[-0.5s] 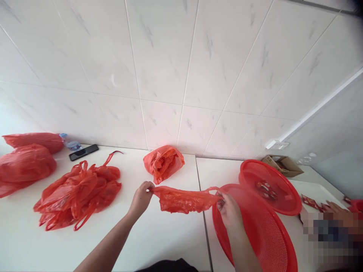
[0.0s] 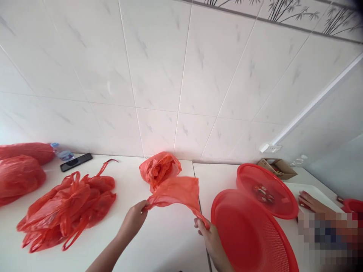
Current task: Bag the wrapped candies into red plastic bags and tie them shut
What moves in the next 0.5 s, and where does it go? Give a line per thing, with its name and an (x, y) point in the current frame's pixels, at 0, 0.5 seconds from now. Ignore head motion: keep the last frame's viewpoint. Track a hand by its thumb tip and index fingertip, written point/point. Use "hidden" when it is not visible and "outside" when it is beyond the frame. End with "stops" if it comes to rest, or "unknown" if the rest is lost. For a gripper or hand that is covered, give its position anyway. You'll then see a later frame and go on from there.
empty red plastic bag: (179, 193) (185, 205)
left hand: (148, 208)/(152, 209) (160, 200)/(163, 192)
right hand: (198, 217)/(195, 224) (215, 212)/(219, 210)

